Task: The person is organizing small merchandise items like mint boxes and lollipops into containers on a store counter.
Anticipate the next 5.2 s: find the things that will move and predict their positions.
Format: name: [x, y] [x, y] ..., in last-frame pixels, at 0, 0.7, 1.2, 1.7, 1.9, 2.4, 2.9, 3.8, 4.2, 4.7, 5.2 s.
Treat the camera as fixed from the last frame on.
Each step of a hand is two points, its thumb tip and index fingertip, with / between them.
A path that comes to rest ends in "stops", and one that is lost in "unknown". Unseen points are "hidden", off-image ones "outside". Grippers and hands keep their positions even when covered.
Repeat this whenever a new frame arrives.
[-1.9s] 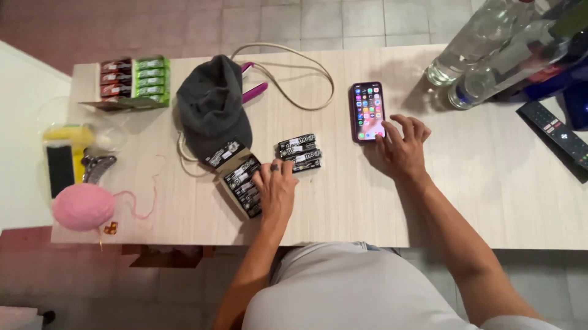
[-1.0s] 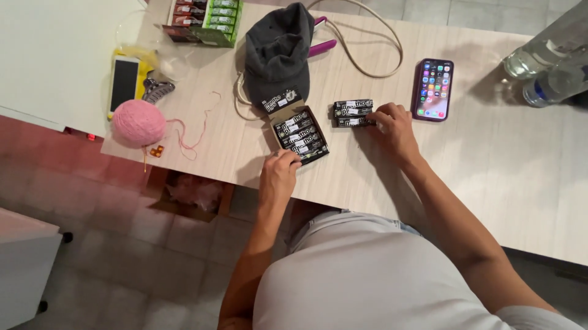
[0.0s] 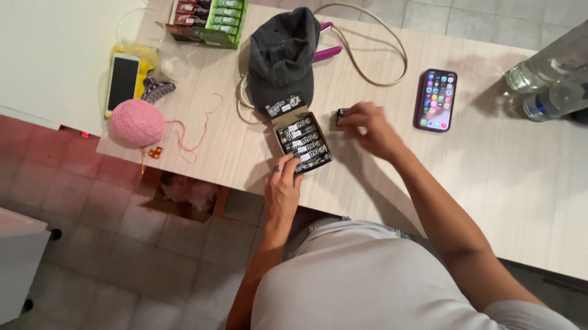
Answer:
black mint display box: [302, 142] [301, 143] [301, 142] [303, 144] [302, 144] [303, 144] [303, 144] [292, 141] [298, 140] [263, 15] outside
black mint pack: [355, 122] [351, 122] [305, 142] hidden hidden hidden hidden hidden hidden hidden hidden
black mint pack: [344, 113] [344, 113] [344, 113] [354, 114] [349, 106] [298, 135] hidden hidden hidden hidden hidden
left hand: [301, 178]/[299, 162] [304, 177]/[290, 159] [307, 178]/[294, 153] [305, 178]/[291, 150] [305, 177]/[273, 142] [313, 177]/[276, 141] [300, 172]/[268, 139] [273, 156]/[279, 133] [249, 161]/[275, 138] [194, 152]/[200, 148] [174, 145]/[176, 145]
right hand: [344, 129]/[339, 126] [367, 130]/[365, 117] [322, 141]/[314, 139] [371, 118]/[366, 106] [363, 113]/[364, 103] [314, 134]/[309, 130] [328, 129]/[319, 121] [287, 163]/[302, 98] [287, 166]/[290, 125] [276, 39]/outside outside/[122, 7]

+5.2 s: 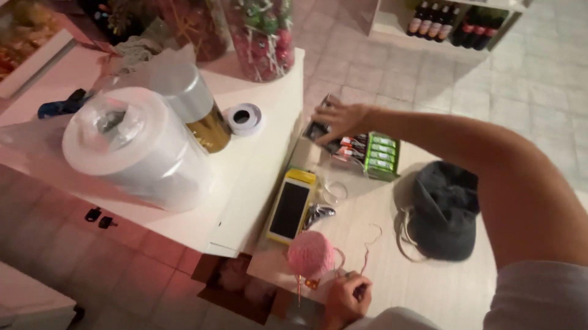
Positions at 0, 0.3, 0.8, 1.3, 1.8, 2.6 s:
black mint display box: [323, 131] [314, 140] [320, 135] stops
left hand: [369, 288]/[369, 288] [367, 283]/[367, 283] [370, 282]/[369, 282] [368, 274]/[367, 275] [370, 279]/[377, 265] [372, 277]/[370, 278]
right hand: [335, 128]/[313, 142] [331, 138]/[305, 157] [356, 98]/[335, 96] [356, 120]/[354, 121] [393, 147]/[396, 136] [399, 144]/[398, 134]

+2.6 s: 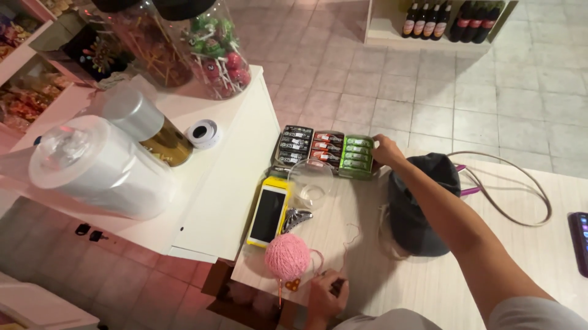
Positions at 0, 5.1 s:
lollipop jar with black lid: [208, 48] [248, 84]
left hand: [347, 282]/[346, 283] [240, 60]/[246, 71]
right hand: [373, 149]/[373, 139] [435, 305]/[438, 294]

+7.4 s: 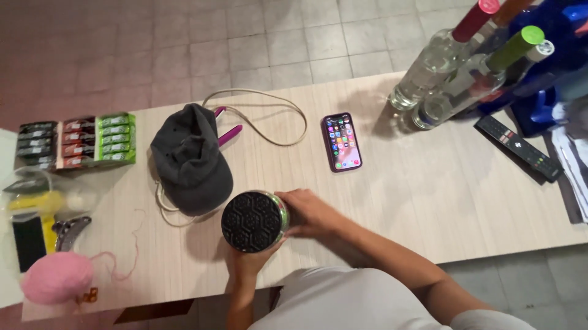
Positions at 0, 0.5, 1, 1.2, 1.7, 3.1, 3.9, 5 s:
lollipop jar with black lid: [256, 221] [253, 220] [254, 223] [255, 223] [254, 223] [254, 223] [253, 222] [248, 211]
left hand: [285, 240]/[247, 225] [285, 240]/[241, 224] [281, 239]/[245, 224] [281, 239]/[242, 224] [280, 239]/[246, 225] [279, 240]/[242, 226] [277, 241]/[243, 226] [279, 228]/[239, 215]
right hand: [280, 232]/[278, 198] [338, 169]/[344, 140] [341, 165]/[353, 140] [340, 168]/[352, 143] [341, 168]/[353, 145] [342, 170]/[359, 156] [343, 172]/[359, 153] [344, 178]/[358, 157]

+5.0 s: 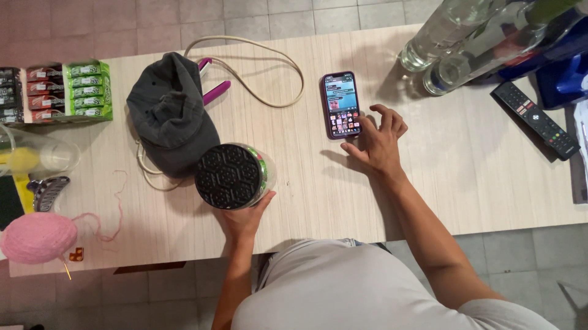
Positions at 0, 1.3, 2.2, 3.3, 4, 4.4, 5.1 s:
dark gray baseball cap: [171, 114] [171, 114] [171, 114] [145, 138] [142, 133] stops
magenta hair straightener with cord: [212, 83] [212, 83] [212, 83] [174, 87] stops
left hand: [267, 195]/[224, 179] [267, 194]/[225, 180] [223, 115]/[221, 89] [166, 105]/[144, 74] [334, 159]/[346, 156] [317, 144]/[321, 147] [335, 140]/[325, 109]
right hand: [340, 145]/[357, 122] [340, 142]/[359, 116] [337, 152]/[349, 123] [334, 155]/[343, 125] [335, 159]/[340, 123] [339, 148]/[350, 118] [335, 138]/[346, 106]

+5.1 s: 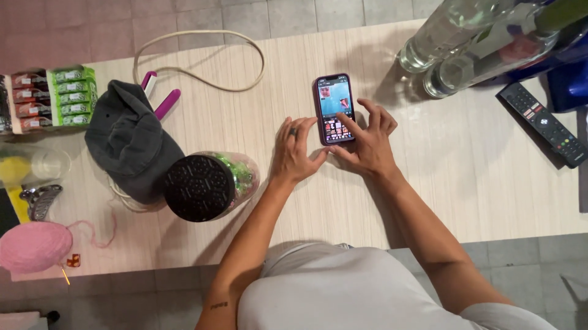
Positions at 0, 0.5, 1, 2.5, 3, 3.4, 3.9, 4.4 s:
left hand: [328, 150]/[316, 119] [331, 145]/[321, 125] [330, 144]/[328, 126] [330, 144]/[327, 119] [336, 148]/[318, 110] [343, 154]/[320, 107] [309, 193]/[304, 167] [228, 224]/[194, 206]
right hand: [327, 149]/[338, 116] [338, 160]/[350, 134] [333, 156]/[344, 126] [334, 152]/[346, 123] [331, 147]/[351, 111] [333, 154]/[351, 122] [326, 169]/[333, 149] [313, 142]/[354, 102]

